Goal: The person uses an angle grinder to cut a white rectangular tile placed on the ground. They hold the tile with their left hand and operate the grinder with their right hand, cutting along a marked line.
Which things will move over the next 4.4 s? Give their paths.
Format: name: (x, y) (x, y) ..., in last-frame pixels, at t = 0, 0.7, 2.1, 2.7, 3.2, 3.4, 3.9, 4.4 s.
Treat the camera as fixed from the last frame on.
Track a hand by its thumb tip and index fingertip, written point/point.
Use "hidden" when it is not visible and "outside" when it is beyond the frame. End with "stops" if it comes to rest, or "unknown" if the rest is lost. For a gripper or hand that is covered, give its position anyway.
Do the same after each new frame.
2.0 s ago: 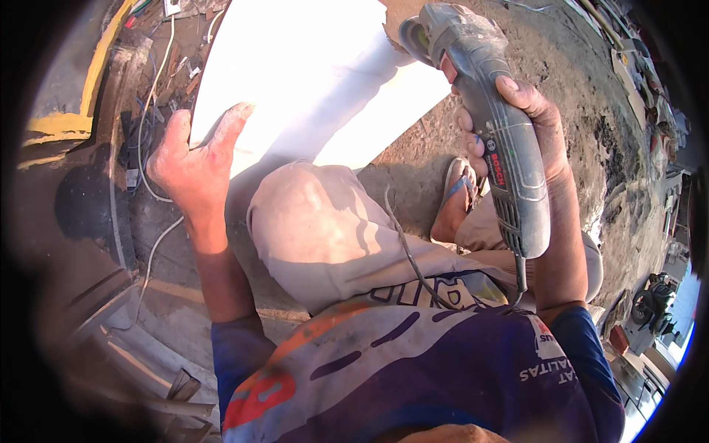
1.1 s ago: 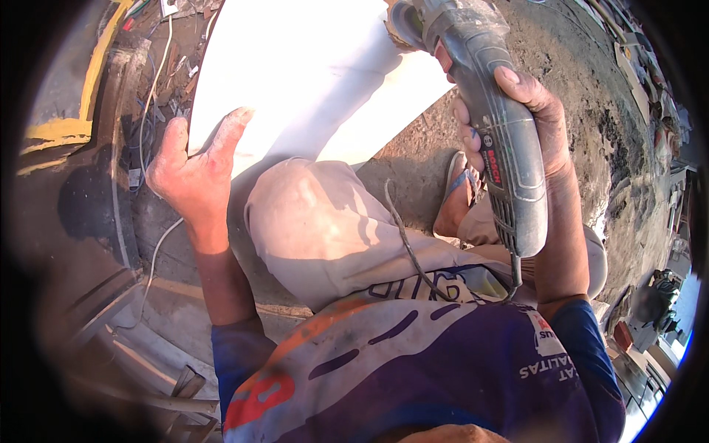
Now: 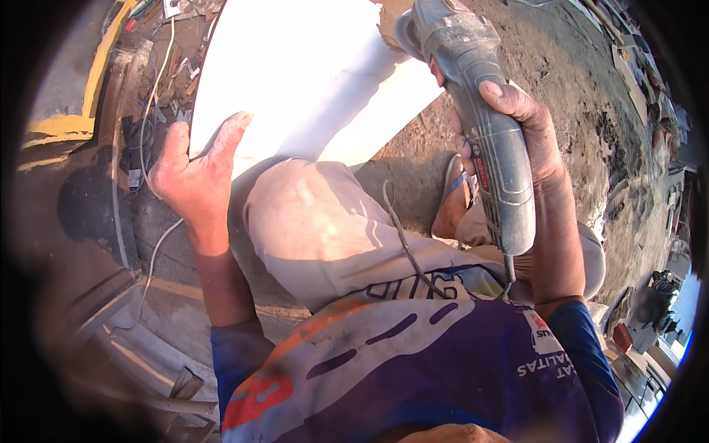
large white notched tile: (308, 75) (296, 88) (263, 110) stops
grey Bosch angle grinder: (485, 120) (494, 115) (454, 134) (451, 137) (454, 138) (450, 142) stops
left hand: (242, 117)/(208, 141) (228, 136)/(195, 163) (212, 150)/(186, 184) stops
right hand: (486, 80)/(453, 95) (496, 74)/(458, 89) (486, 83)/(393, 89) (482, 87)/(394, 93) (484, 90)/(395, 96) (485, 92)/(392, 96) (473, 91)/(393, 99) (475, 93)/(387, 100)

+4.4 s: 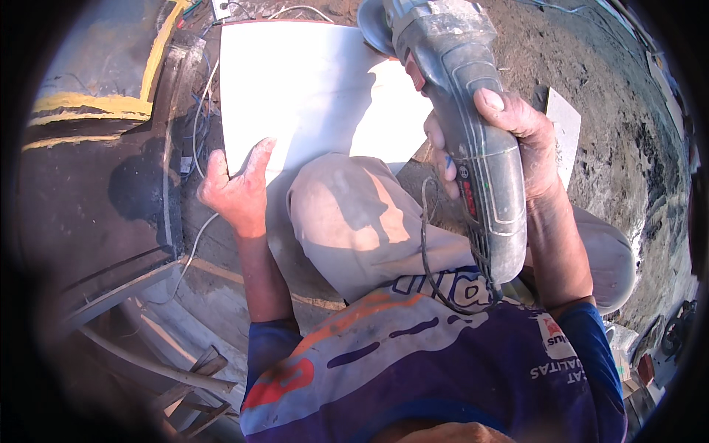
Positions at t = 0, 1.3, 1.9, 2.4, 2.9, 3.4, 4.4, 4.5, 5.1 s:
large white notched tile: (312, 105) (313, 103) (312, 106) (312, 105) (311, 108) (309, 106) (324, 90) stops
grey Bosch angle grinder: (473, 130) (470, 130) (469, 134) (468, 131) (470, 137) (472, 131) (497, 111) (504, 109) (490, 103)
left hand: (269, 137)/(242, 165) (270, 138)/(241, 165) (267, 141)/(241, 165) (266, 141)/(240, 163) (268, 143)/(240, 167) (265, 143)/(239, 166) (277, 127)/(243, 154) (276, 128)/(243, 155) (281, 128)/(247, 147)
right hand: (488, 83)/(422, 95) (486, 83)/(426, 94) (482, 89)/(423, 99) (481, 88)/(425, 98) (481, 93)/(425, 101) (482, 91)/(440, 97) (492, 79)/(474, 91) (498, 74)/(479, 89) (486, 63)/(460, 77)

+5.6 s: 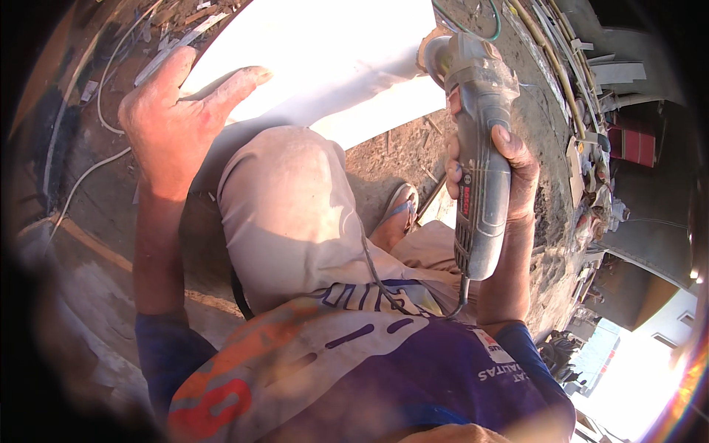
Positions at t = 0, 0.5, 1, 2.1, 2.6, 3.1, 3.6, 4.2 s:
large white notched tile: (330, 55) (303, 58) (269, 66) (285, 64) (295, 78) (303, 104) (304, 90) (304, 90)
grey Bosch angle grinder: (482, 146) (482, 148) (467, 151) (480, 142) (500, 119) (484, 93) (467, 68) (493, 69)
left hand: (259, 71)/(198, 81) (228, 80)/(180, 93) (212, 98)/(157, 126) (216, 65)/(172, 77) (258, 8)/(238, 16) (313, 26)/(285, 29) (362, 53)/(359, 37) (508, 94)/(496, 78)
right hand: (503, 123)/(458, 111) (511, 139)/(457, 120) (506, 143)/(432, 120) (504, 123)/(461, 115) (517, 105)/(486, 94) (496, 80)/(471, 78) (476, 51)/(453, 52) (506, 42)/(476, 43)

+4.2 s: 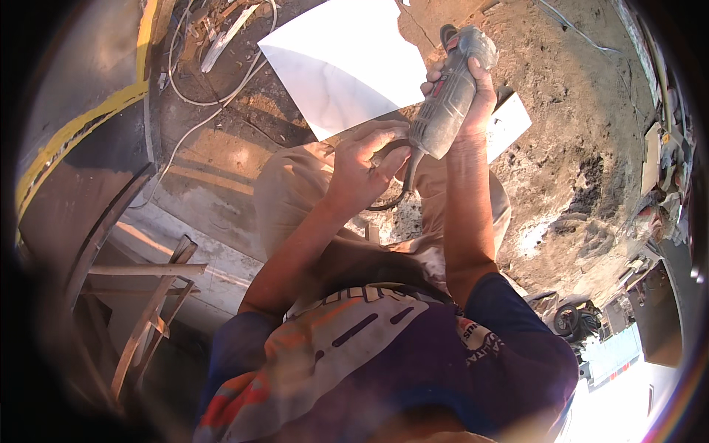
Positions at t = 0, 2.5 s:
left hand: (406, 150)/(406, 133) outside

